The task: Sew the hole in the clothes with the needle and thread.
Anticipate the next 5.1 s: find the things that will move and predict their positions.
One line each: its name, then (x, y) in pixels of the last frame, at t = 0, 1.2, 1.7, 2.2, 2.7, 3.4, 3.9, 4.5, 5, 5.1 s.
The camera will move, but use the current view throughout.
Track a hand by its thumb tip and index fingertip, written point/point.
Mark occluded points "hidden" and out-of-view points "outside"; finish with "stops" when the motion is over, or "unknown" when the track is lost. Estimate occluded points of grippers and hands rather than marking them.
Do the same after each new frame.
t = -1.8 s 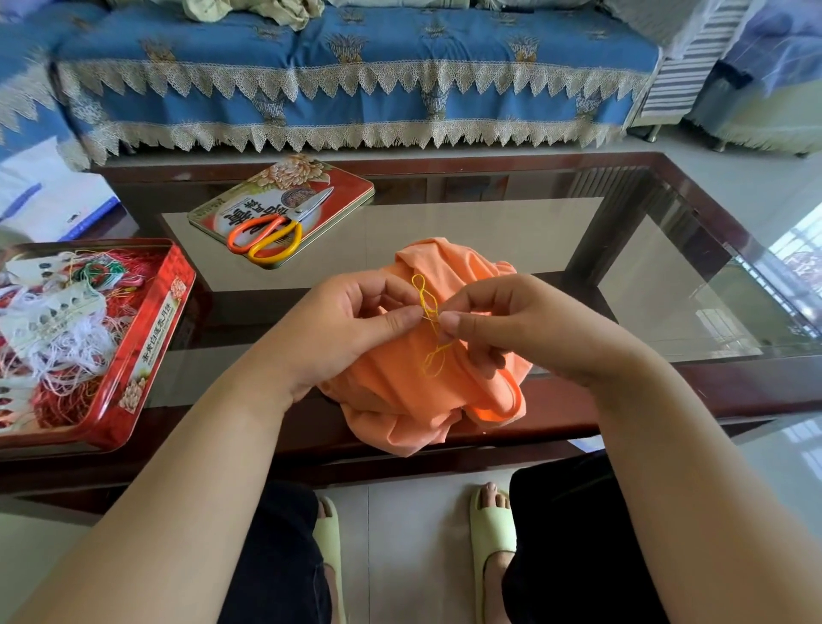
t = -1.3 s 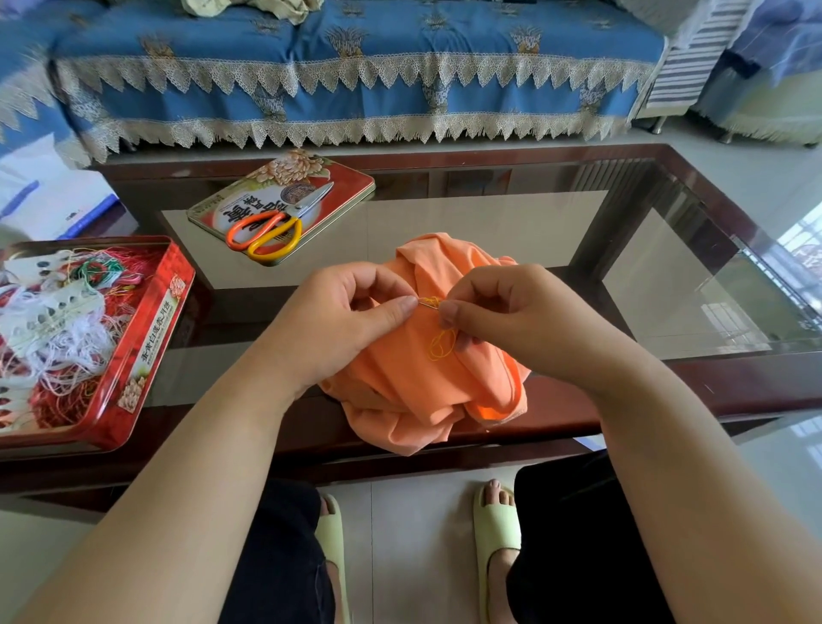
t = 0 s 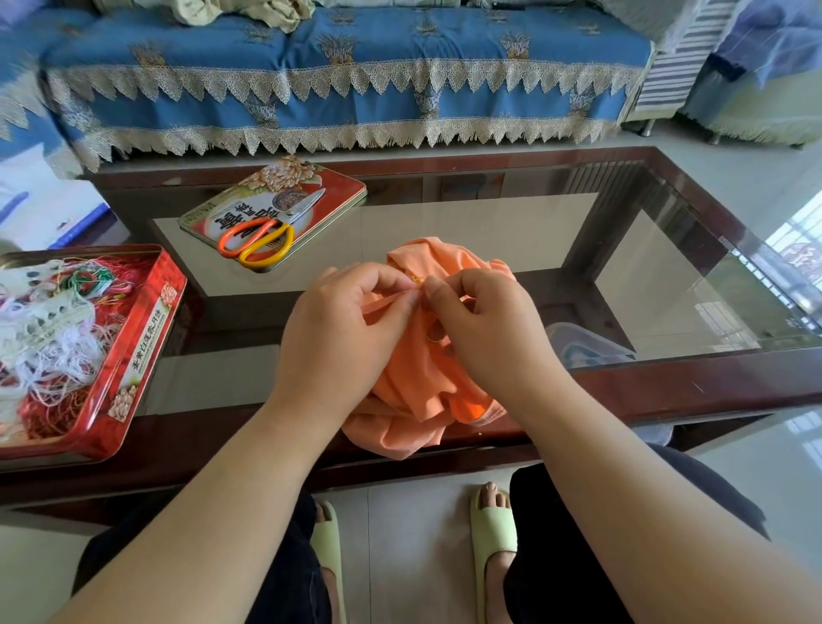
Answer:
orange garment: (421, 354) (435, 352) (439, 352) (443, 354) (435, 360) (422, 369) (421, 372) (424, 367) (425, 352) (426, 354)
sewing needle with yellow thread: (421, 286) (442, 259) (527, 194) (621, 162) (480, 211) (445, 222) (473, 215) (486, 213) (507, 182) (514, 184)
left hand: (417, 288)/(412, 283) (430, 290)/(431, 283) (461, 341)/(461, 337) (458, 352)/(465, 353) (450, 334)/(454, 332) (437, 310)/(435, 306) (439, 321)/(432, 298) (451, 347)/(440, 361) (467, 441)/(434, 439) (470, 458)/(435, 448)
right hand: (429, 271)/(428, 314) (461, 238)/(449, 277) (520, 201)/(507, 230) (600, 170)/(593, 192) (478, 225)/(467, 257) (445, 240)/(441, 259) (467, 234)/(457, 256) (478, 227)/(471, 255) (497, 191)/(485, 211) (501, 191)/(489, 209)

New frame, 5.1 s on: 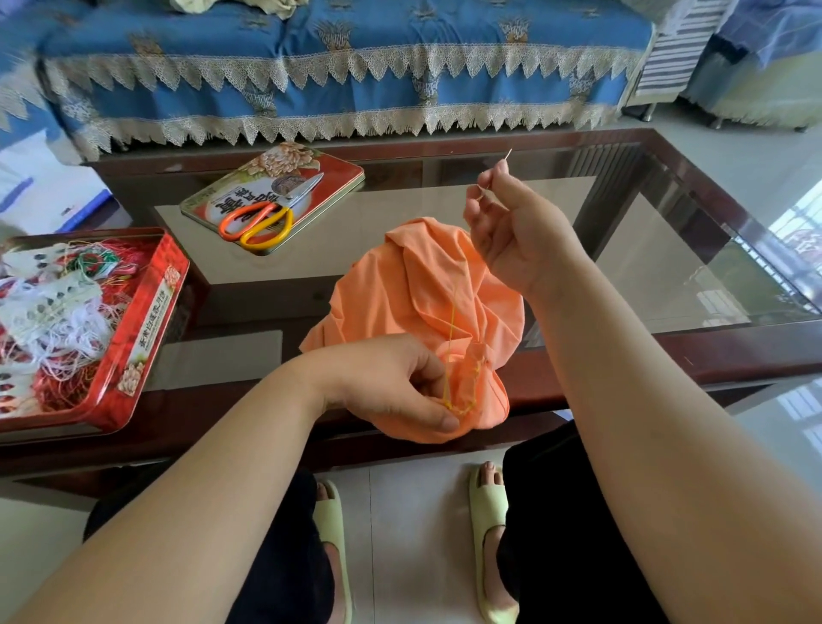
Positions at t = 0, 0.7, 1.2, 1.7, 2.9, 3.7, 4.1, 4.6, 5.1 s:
orange garment: (421, 324) (414, 339) (423, 329) (421, 328) (420, 324) (421, 323) (412, 323) (415, 323) (421, 324)
sewing needle with yellow thread: (506, 158) (422, 181) (429, 240) (422, 291) (460, 226) (458, 234) (429, 276) (429, 277) (436, 272)
left hand: (464, 421)/(430, 412) (469, 377)/(455, 386) (431, 283)/(439, 288) (402, 254)/(406, 299) (418, 267)/(407, 271) (427, 254)/(433, 253) (412, 247)/(417, 248) (416, 248)/(420, 243) (436, 271)/(440, 260)
right hand: (493, 166)/(482, 183) (409, 200)/(397, 228) (428, 243)/(427, 289) (424, 299)/(438, 324) (456, 232)/(455, 259) (450, 252)/(446, 269) (438, 281)/(436, 300) (435, 286)/(431, 299) (438, 277)/(434, 300)

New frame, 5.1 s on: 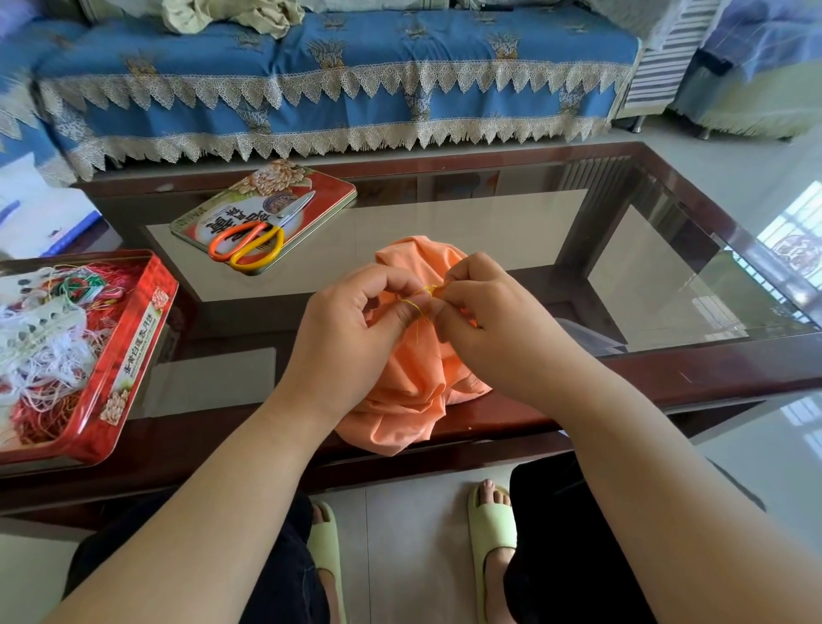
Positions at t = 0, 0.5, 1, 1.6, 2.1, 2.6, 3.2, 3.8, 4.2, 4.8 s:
orange garment: (411, 350) (413, 349) (417, 352) (425, 350) (428, 351) (425, 347) (424, 346) (425, 345) (421, 344) (409, 353)
sewing needle with yellow thread: (425, 296) (414, 304) (445, 258) (499, 225) (541, 198) (561, 182) (587, 181) (602, 201) (610, 205) (374, 257)
left hand: (425, 296)/(428, 285) (400, 275)/(405, 274) (428, 294)/(429, 291) (440, 313)/(446, 317) (429, 302)/(436, 324) (472, 338)/(458, 299) (477, 365)/(483, 374) (473, 395)/(464, 413) (474, 404)/(463, 422) (464, 353)/(460, 360)
right hand: (427, 301)/(425, 324) (409, 327)/(409, 347) (437, 260)/(439, 306) (489, 224)/(482, 248) (532, 199)/(520, 222) (549, 187)/(535, 211) (575, 185)/(556, 200) (601, 199)/(575, 210) (601, 203)/(571, 214) (375, 283)/(353, 282)

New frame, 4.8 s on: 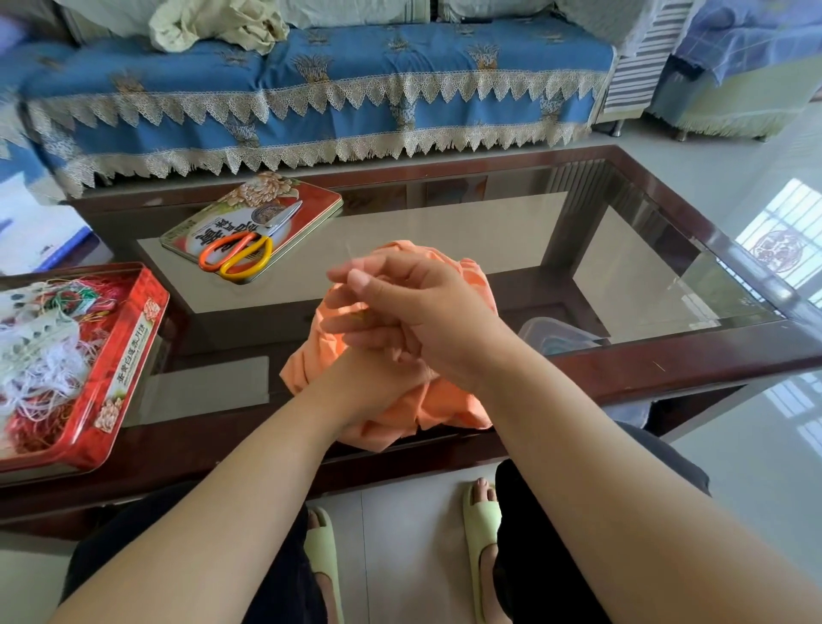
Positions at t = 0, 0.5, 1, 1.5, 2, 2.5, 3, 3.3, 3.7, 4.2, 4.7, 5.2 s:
sewing needle with yellow thread: (351, 259) (395, 317) (415, 327) (425, 325) (423, 322) (424, 317) (419, 316) (412, 315) (408, 309) (413, 278) (432, 266) (512, 212)
left hand: (443, 348)/(438, 354) (415, 312)/(419, 312) (412, 343)/(415, 327) (378, 307)/(395, 315) (407, 320)/(402, 320) (399, 308)/(398, 306) (406, 315)/(403, 306) (411, 316)/(409, 307) (400, 305)/(400, 302) (404, 310)/(413, 298) (421, 324)/(431, 311) (443, 358)/(449, 360)
right hand: (353, 283)/(332, 283) (404, 334)/(415, 337) (420, 335)/(427, 345) (429, 333)/(430, 336) (428, 332)/(429, 334) (428, 326)/(429, 331) (421, 319)/(423, 330) (411, 317)/(412, 327) (402, 320)/(418, 346) (397, 313)/(406, 339) (431, 268)/(425, 295) (508, 213)/(492, 252)

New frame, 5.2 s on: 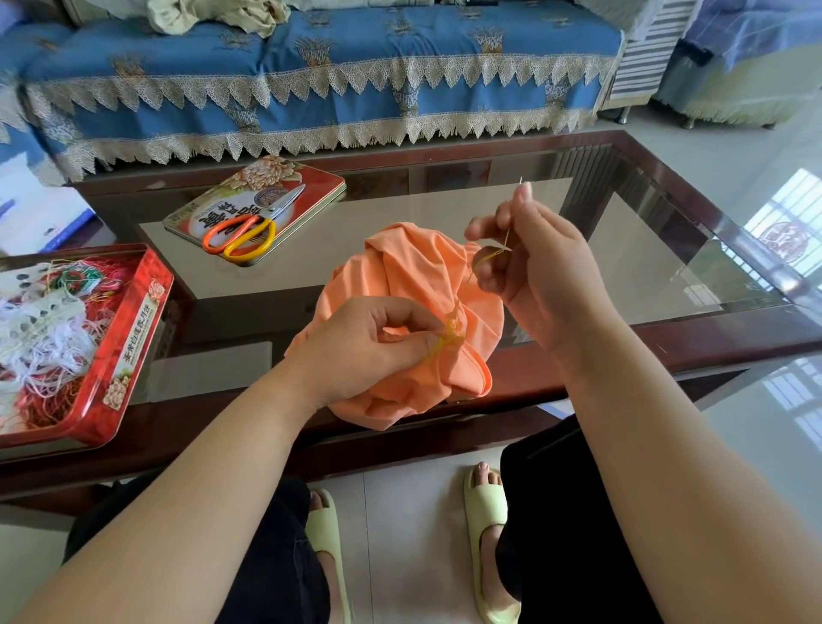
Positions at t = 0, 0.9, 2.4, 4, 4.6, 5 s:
sewing needle with yellow thread: (520, 188) (521, 189) (466, 218) (547, 178) (374, 264) (425, 318)
left hand: (449, 334)/(455, 336) (460, 353)/(456, 351) (431, 289)/(422, 265) (446, 439)/(434, 436) (401, 291)/(407, 287) (390, 273)/(402, 318)
right hand: (516, 189)/(499, 228) (513, 191)/(491, 221) (460, 222)/(447, 243) (539, 178)/(511, 197) (376, 276)/(356, 314) (431, 328)/(427, 356)

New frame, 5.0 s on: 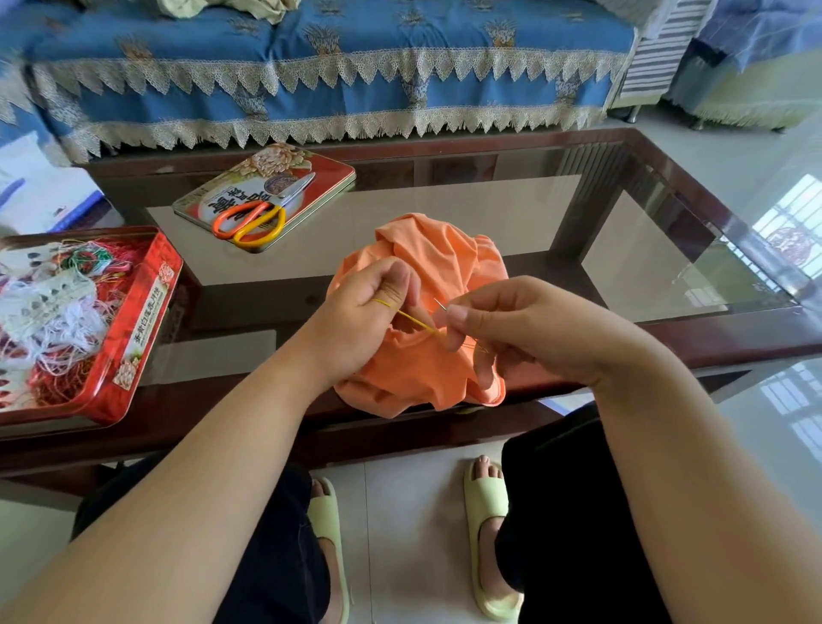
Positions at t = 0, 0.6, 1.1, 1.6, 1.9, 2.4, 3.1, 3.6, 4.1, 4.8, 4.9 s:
sewing needle with yellow thread: (442, 306) (459, 269) (438, 291) (442, 289) (442, 289) (433, 269) (468, 242) (521, 204) (578, 174) (626, 175) (608, 171)
left hand: (408, 259)/(418, 306) (450, 309)/(439, 292) (427, 275)/(427, 268) (433, 279)/(434, 272) (437, 291)/(441, 279) (430, 272)/(427, 260) (430, 278)/(427, 264) (461, 326)/(465, 314) (472, 365)/(487, 340) (470, 367)/(470, 372) (468, 365)/(466, 370)
right hand: (449, 315)/(442, 344) (461, 274)/(453, 304) (446, 298)/(439, 317) (449, 294)/(446, 313) (445, 292)/(444, 314) (431, 269)/(427, 298) (466, 239)/(452, 271) (515, 213)/(492, 245) (564, 183)/(546, 209) (598, 180)/(580, 197) (581, 178)/(567, 197)

